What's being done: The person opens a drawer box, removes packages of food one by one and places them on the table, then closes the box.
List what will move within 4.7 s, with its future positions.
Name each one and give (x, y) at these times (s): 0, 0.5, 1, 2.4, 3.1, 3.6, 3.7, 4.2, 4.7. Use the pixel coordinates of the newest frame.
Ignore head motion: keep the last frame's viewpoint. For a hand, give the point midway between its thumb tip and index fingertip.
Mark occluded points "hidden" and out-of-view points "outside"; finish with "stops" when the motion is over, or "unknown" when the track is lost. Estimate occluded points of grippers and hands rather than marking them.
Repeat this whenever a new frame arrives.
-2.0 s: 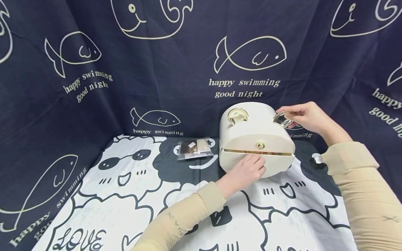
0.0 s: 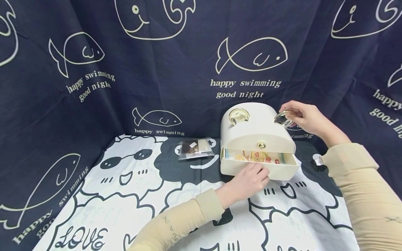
cream drawer with gold knob: (260, 164) (262, 168) (263, 172) (265, 176) stops
white and blue food packet: (258, 157) (258, 157) (258, 157) (258, 157) (258, 157) (258, 157) (258, 157) (258, 157) (266, 167)
left hand: (270, 177) (273, 184) (275, 190) (278, 199) (271, 185) (259, 175) (258, 176) (253, 178) (256, 174)

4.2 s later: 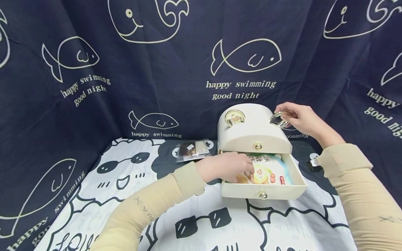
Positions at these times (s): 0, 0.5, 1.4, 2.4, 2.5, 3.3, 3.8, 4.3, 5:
white and blue food packet: (259, 169) (259, 169) (260, 168) (261, 168) (261, 168) (268, 166) (269, 170) (274, 175) (273, 181)
left hand: (250, 179) (253, 175) (258, 174) (264, 175) (266, 175) (266, 164) (270, 167) (272, 173) (265, 172)

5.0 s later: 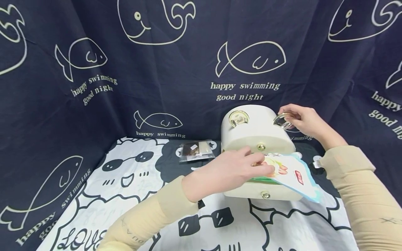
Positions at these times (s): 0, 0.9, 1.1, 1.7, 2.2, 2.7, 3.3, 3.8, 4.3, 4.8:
white and blue food packet: (277, 171) (243, 156) (231, 151) (200, 141) (180, 139) (166, 136) (158, 138) (157, 143) (159, 146) (160, 146)
left hand: (269, 172) (232, 160) (222, 156) (195, 147) (178, 145) (167, 141) (160, 143) (159, 148) stops

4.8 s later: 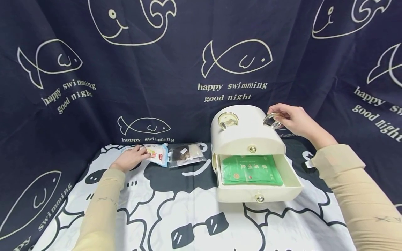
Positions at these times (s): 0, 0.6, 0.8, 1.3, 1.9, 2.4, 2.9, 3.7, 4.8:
left hand: (148, 157) (147, 161) (147, 160) (148, 163) (159, 158) (165, 156) (181, 154) (225, 158) (253, 175)

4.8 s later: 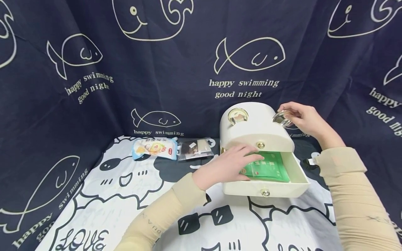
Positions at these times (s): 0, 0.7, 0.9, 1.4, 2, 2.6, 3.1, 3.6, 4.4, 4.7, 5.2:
left hand: (261, 170) (263, 172) (264, 172) (268, 176) (265, 178) (269, 176) (270, 169) (270, 174) (269, 175) (270, 174) (268, 167)

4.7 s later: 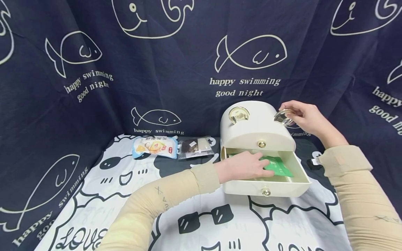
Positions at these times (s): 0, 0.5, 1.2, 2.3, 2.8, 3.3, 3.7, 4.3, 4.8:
green food packet: (262, 165) (262, 162) (264, 163) (274, 157) (271, 153) (259, 147) (245, 144) (222, 143) (207, 145)
left hand: (272, 172) (269, 166) (267, 162) (267, 154) (260, 152) (244, 149) (231, 147) (213, 148) (200, 150)

